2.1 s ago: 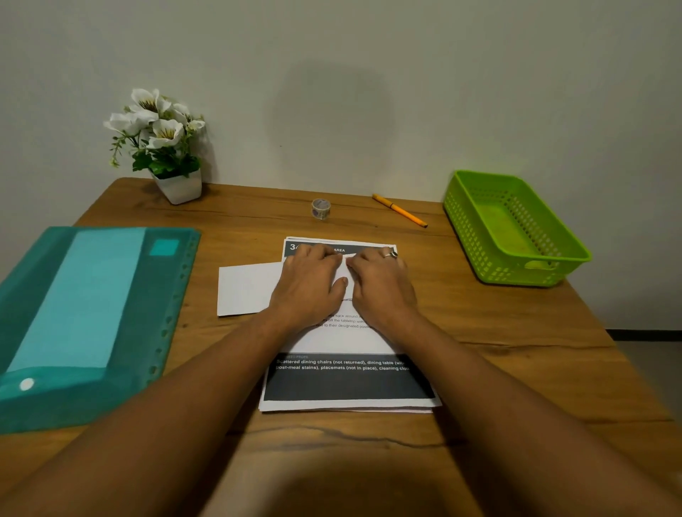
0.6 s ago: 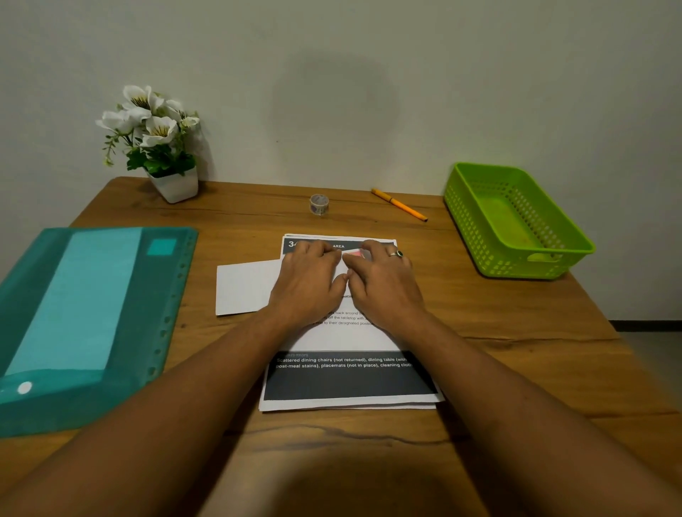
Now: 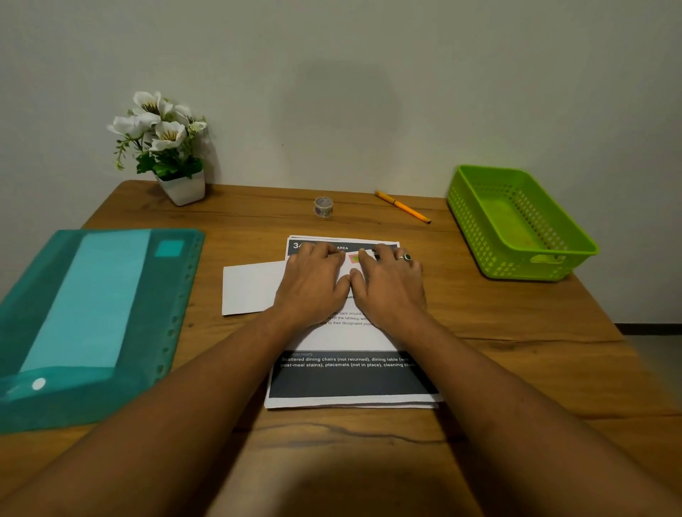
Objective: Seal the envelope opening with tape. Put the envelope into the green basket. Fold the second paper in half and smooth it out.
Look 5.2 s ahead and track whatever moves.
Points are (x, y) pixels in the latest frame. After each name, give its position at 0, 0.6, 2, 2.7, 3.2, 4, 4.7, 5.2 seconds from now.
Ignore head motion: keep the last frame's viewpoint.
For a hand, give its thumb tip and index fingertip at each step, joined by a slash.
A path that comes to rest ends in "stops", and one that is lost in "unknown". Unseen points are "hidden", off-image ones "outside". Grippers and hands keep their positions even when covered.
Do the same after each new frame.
white envelope with stamp: (298, 285) (314, 279) (469, 229) (551, 230) (524, 230) stops
printed sheet numbered 3405: (350, 323) (350, 323) (350, 323) (350, 323) (350, 323) (336, 310) stops
left hand: (347, 272)/(342, 254) (292, 256)/(279, 231) (404, 183)/(393, 193) (488, 200)/(471, 212) (417, 210)/(408, 218) (305, 278)/(292, 246) (309, 274)/(305, 242) (300, 262)/(279, 227)
right hand: (358, 267)/(366, 252) (354, 283)/(369, 261) (560, 268)/(562, 269) (593, 277)/(592, 275) (564, 245)/(560, 258) (318, 292)/(327, 287) (339, 276)/(361, 234) (342, 273)/(361, 233)

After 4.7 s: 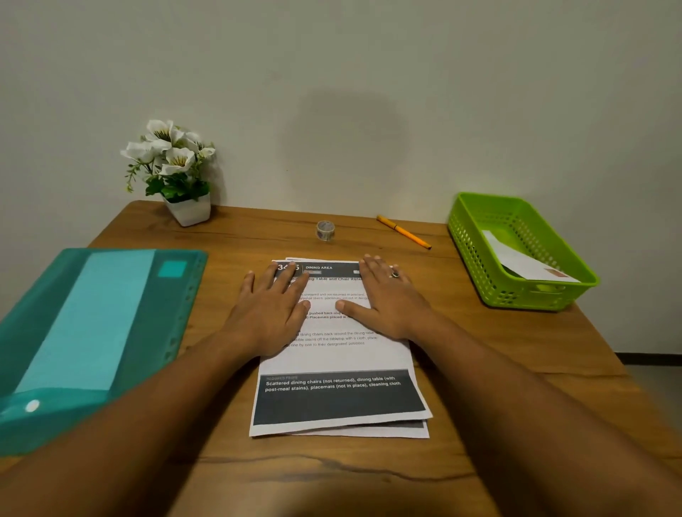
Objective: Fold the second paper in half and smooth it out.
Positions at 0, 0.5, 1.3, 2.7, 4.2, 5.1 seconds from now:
left hand: (309, 298)/(306, 266) (300, 286)/(281, 250) (308, 293)/(273, 233) (313, 311)/(317, 297) (316, 316)/(308, 273) (316, 324)/(315, 275)
right hand: (339, 300)/(362, 259) (342, 298)/(362, 257) (381, 292)/(388, 255) (335, 309)/(337, 299) (351, 316)/(377, 278) (349, 328)/(357, 275)

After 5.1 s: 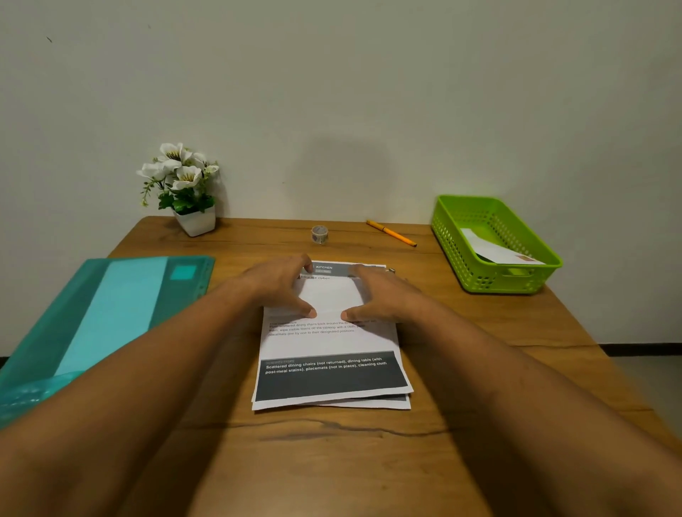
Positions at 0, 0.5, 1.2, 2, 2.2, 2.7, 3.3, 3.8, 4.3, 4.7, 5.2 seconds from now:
printed sheet numbered 3405: (330, 328) (324, 308) (331, 306) (320, 306) (333, 305) (340, 305) (332, 305) (334, 305) (337, 306) (335, 297) (330, 291)
left hand: (314, 313)/(311, 271) (310, 275)/(312, 260) (325, 303)/(324, 289) (314, 295)/(308, 268) (314, 296)/(299, 267) (326, 294)/(318, 266) (302, 291)/(293, 263) (307, 295)/(291, 263) (314, 306)/(303, 272) (316, 292)/(309, 257) (303, 298)/(305, 288)
right hand: (343, 314)/(349, 269) (356, 273)/(338, 250) (339, 301)/(343, 290) (327, 297)/(333, 272) (357, 291)/(367, 268) (358, 292)/(368, 268) (306, 295)/(311, 272) (364, 293)/(379, 268) (358, 304)/(378, 267) (355, 301)/(357, 245) (364, 295)/(358, 291)

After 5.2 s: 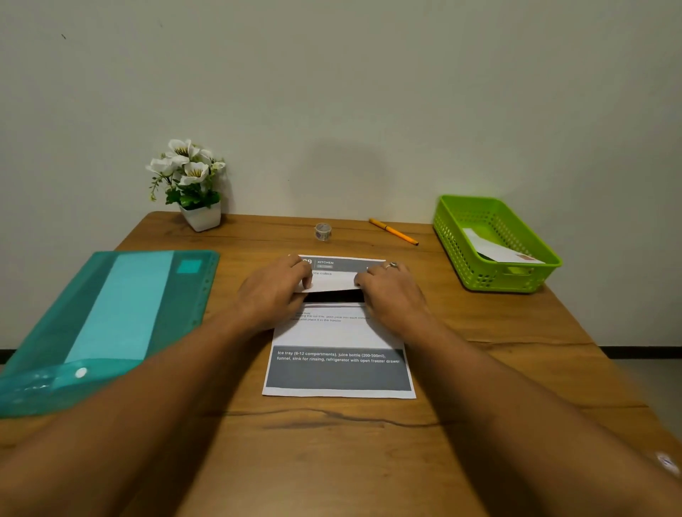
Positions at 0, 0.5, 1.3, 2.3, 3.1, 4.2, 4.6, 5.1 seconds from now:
printed sheet numbered 3405: (334, 287) (334, 293) (344, 293) (314, 295) (331, 295) (325, 270) (326, 241) (312, 210)
left hand: (307, 292)/(309, 282) (320, 301)/(319, 277) (333, 298)/(325, 269) (301, 293)/(293, 264) (311, 304)/(296, 275) (300, 240)/(300, 238) (327, 181)/(329, 184) (287, 140)/(287, 143)
right hand: (366, 291)/(360, 287) (343, 302)/(355, 289) (364, 297)/(380, 271) (328, 301)/(344, 272) (344, 305)/(368, 273) (348, 270)/(357, 254) (329, 193)/(323, 207) (369, 230)/(362, 243)

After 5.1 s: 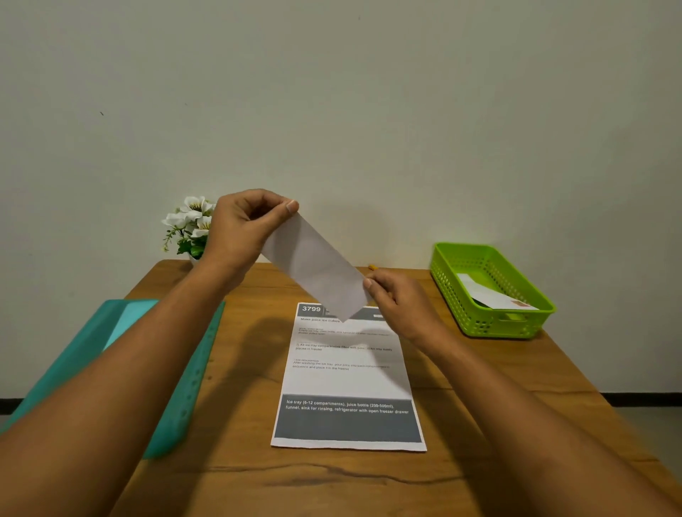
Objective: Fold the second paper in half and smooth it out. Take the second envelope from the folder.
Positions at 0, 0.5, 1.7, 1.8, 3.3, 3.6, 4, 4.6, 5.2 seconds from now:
printed sheet numbered 3405: (314, 264) (340, 263) (328, 283) (323, 279) (340, 330) (329, 338) stops
teal plastic folder: (112, 357) (112, 357) (112, 357) (112, 357) (112, 357) (112, 357) (112, 357) (107, 387) (102, 387)
left hand: (293, 203)/(293, 206) (332, 247)/(329, 220) (313, 230)/(316, 236) (304, 228)/(307, 232) (292, 318)/(290, 318) (248, 309)/(244, 308) (111, 353)/(99, 356) (75, 451)/(96, 413) (80, 389)/(76, 392)
right hand: (368, 280)/(362, 292) (355, 239)/(356, 242) (349, 270)/(342, 280) (357, 281)/(349, 290) (390, 318)/(393, 320) (336, 311)/(340, 313) (179, 360)/(184, 359) (102, 456)/(119, 404) (106, 416)/(107, 405)

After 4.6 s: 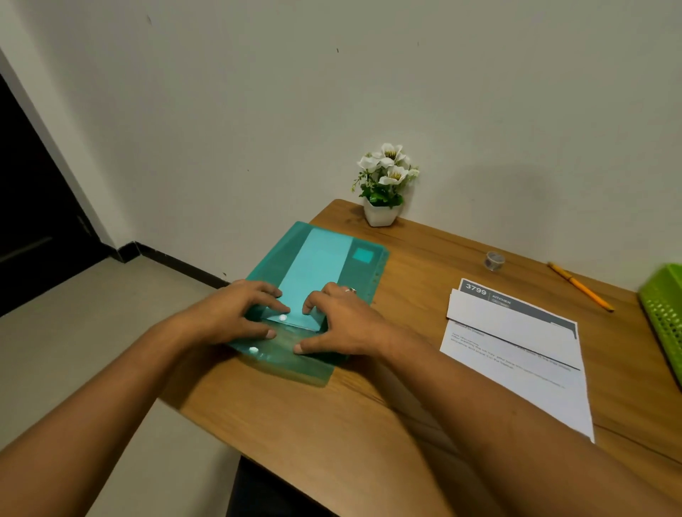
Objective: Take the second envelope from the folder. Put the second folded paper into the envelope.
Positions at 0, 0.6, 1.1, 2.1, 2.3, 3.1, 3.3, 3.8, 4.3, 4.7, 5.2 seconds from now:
plain white envelope: (312, 275) (312, 275) (312, 275) (312, 274) (312, 276) (310, 281) (309, 281) (292, 249) (429, 213) (470, 241) (456, 270)
teal plastic folder: (307, 293) (304, 292) (304, 292) (305, 290) (306, 290) (307, 290) (308, 289) (344, 308) (336, 281) stops
left hand: (274, 331)/(289, 309) (285, 286)/(280, 287) (284, 304)/(281, 297) (280, 314)/(286, 300) (274, 316)/(287, 301) (283, 311)/(285, 302) (277, 314)/(284, 300) (281, 313)/(283, 300) (393, 201)/(403, 215) (466, 259)/(467, 244) (453, 295)/(448, 268)
right hand: (293, 344)/(305, 309) (300, 315)/(300, 307) (303, 308)/(309, 313) (297, 306)/(302, 306) (302, 328)/(304, 322) (301, 332)/(303, 313) (309, 327)/(307, 313) (317, 237)/(314, 222) (472, 217)/(467, 206) (538, 264)/(526, 258) (502, 313)/(506, 308)

